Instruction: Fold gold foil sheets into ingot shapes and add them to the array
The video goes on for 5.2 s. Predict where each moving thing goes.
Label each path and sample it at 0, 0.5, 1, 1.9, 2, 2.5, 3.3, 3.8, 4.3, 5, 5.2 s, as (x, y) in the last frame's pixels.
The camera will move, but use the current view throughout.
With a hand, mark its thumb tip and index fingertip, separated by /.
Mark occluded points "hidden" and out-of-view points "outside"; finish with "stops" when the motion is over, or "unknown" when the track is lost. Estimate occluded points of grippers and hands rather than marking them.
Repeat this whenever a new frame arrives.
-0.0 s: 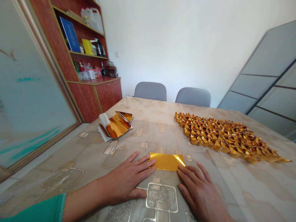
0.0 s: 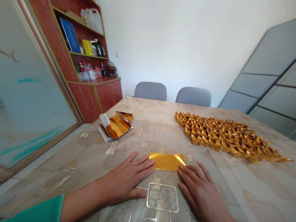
gold foil sheet: (167, 162) (168, 161) (166, 159) (166, 161) (165, 161) (161, 161) (161, 162) (162, 162) (161, 164) (161, 161) (165, 160)
left hand: (147, 198)/(159, 169) (151, 170)/(153, 173) (156, 166)/(154, 170) (153, 171)/(153, 170) (152, 169)/(152, 171) (152, 163)/(148, 163) (152, 161)/(148, 160) (156, 176)/(155, 176) (157, 175)/(161, 170) (156, 181)/(160, 167) (157, 173)/(163, 162)
right hand: (180, 180)/(175, 172) (187, 179)/(179, 173) (166, 173)/(165, 173) (162, 173)/(161, 178) (163, 173)/(161, 178) (160, 165)/(162, 172) (162, 164)/(163, 170) (164, 166)/(165, 168) (165, 167)/(163, 171) (167, 164)/(161, 165) (172, 162)/(165, 167)

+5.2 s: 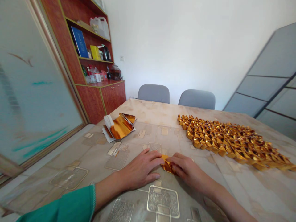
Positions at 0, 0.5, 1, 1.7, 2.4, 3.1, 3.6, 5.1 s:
gold foil sheet: (166, 163) (165, 163) (160, 174) (156, 167) (154, 168) (154, 169) (156, 166) (160, 168)
left hand: (158, 176)/(165, 165) (158, 177)/(165, 168) (159, 169)/(162, 165) (157, 182)/(156, 174) (148, 178)/(145, 181) (147, 176)/(145, 176) (152, 186)/(155, 182) (157, 174)/(160, 166)
right hand: (173, 166)/(167, 170) (170, 164)/(165, 159) (170, 167)/(167, 173) (156, 182)/(155, 183) (157, 171)/(158, 180) (158, 171)/(158, 174) (159, 173)/(160, 175) (166, 158)/(162, 160)

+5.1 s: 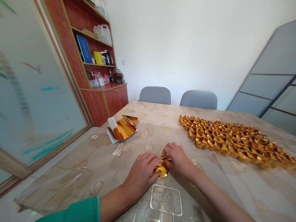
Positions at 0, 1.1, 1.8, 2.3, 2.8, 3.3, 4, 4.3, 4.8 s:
gold foil sheet: (162, 168) (166, 176) (160, 174) (165, 176) (164, 172) (164, 169) stops
left hand: (160, 173)/(162, 165) (160, 196)/(165, 185) (156, 202)/(158, 181) (163, 182)/(165, 183) (159, 179)/(165, 178) (156, 182)/(164, 175) (158, 185)/(167, 174) (160, 187)/(167, 173) (159, 202)/(165, 174)
right hand: (168, 158)/(164, 160) (171, 185)/(169, 183) (167, 179)/(164, 174) (168, 176)/(164, 174) (173, 178)/(171, 181) (168, 166)/(169, 171) (167, 166)/(169, 168) stops

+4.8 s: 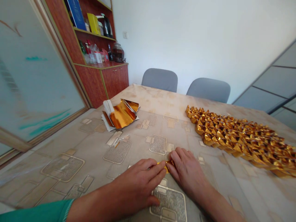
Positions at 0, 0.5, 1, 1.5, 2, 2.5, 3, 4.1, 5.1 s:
gold foil sheet: (165, 166) (163, 167) (164, 167) (167, 166) (167, 170) (174, 163) (181, 148) (179, 152) (176, 150)
left hand: (160, 203)/(169, 172) (157, 213)/(167, 175) (156, 209)/(164, 179) (166, 164)/(164, 164) (163, 169)/(162, 166) (169, 162)/(168, 167) (179, 149)/(175, 149) (179, 153)/(173, 152) (177, 148)/(172, 150)
right hand: (168, 162)/(171, 163) (167, 163)/(170, 162) (168, 162)/(170, 161) (173, 159)/(172, 162) (173, 162)/(174, 166) (181, 153)/(182, 155) (180, 153)/(182, 158) (181, 155)/(185, 161) (182, 154)/(185, 166)

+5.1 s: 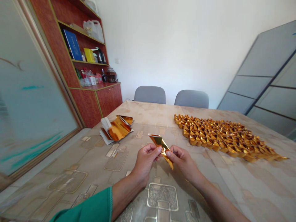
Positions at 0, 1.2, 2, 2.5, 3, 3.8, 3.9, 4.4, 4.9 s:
left hand: (163, 148)/(161, 151) (165, 151)/(164, 151) (166, 151)/(162, 152) (167, 151)/(164, 151) (167, 151)/(167, 152) (166, 150)/(166, 148) (165, 150)/(165, 146) (167, 152)/(164, 151) (166, 151)/(165, 148)
right hand: (166, 151)/(171, 161) (170, 157)/(167, 160) (170, 166)/(166, 164) (169, 152)/(170, 158) (167, 154)/(171, 159) (168, 155)/(171, 152) (170, 154)/(169, 152) (172, 149)/(172, 152) (165, 155)/(171, 155)

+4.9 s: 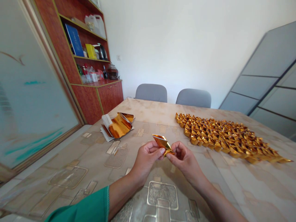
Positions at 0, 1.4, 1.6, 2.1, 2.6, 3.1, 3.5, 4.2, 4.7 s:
gold foil sheet: (165, 147) (164, 146) (164, 147) (163, 147) (164, 148) (162, 145) (164, 148) (168, 148) (169, 156)
left hand: (167, 149)/(166, 146) (167, 151)/(168, 147) (168, 151)/(169, 148) (167, 151)/(167, 146) (168, 152)/(167, 149) (165, 148)/(164, 145) (167, 152)/(163, 145) (165, 150)/(168, 150) (168, 151)/(166, 154)
right hand: (167, 153)/(173, 153) (167, 155)/(170, 157) (167, 154)/(171, 158) (175, 148)/(170, 155) (169, 151)/(171, 159) (166, 152)/(171, 159) (167, 151)/(168, 160) (177, 143)/(173, 155) (168, 150)/(172, 158)

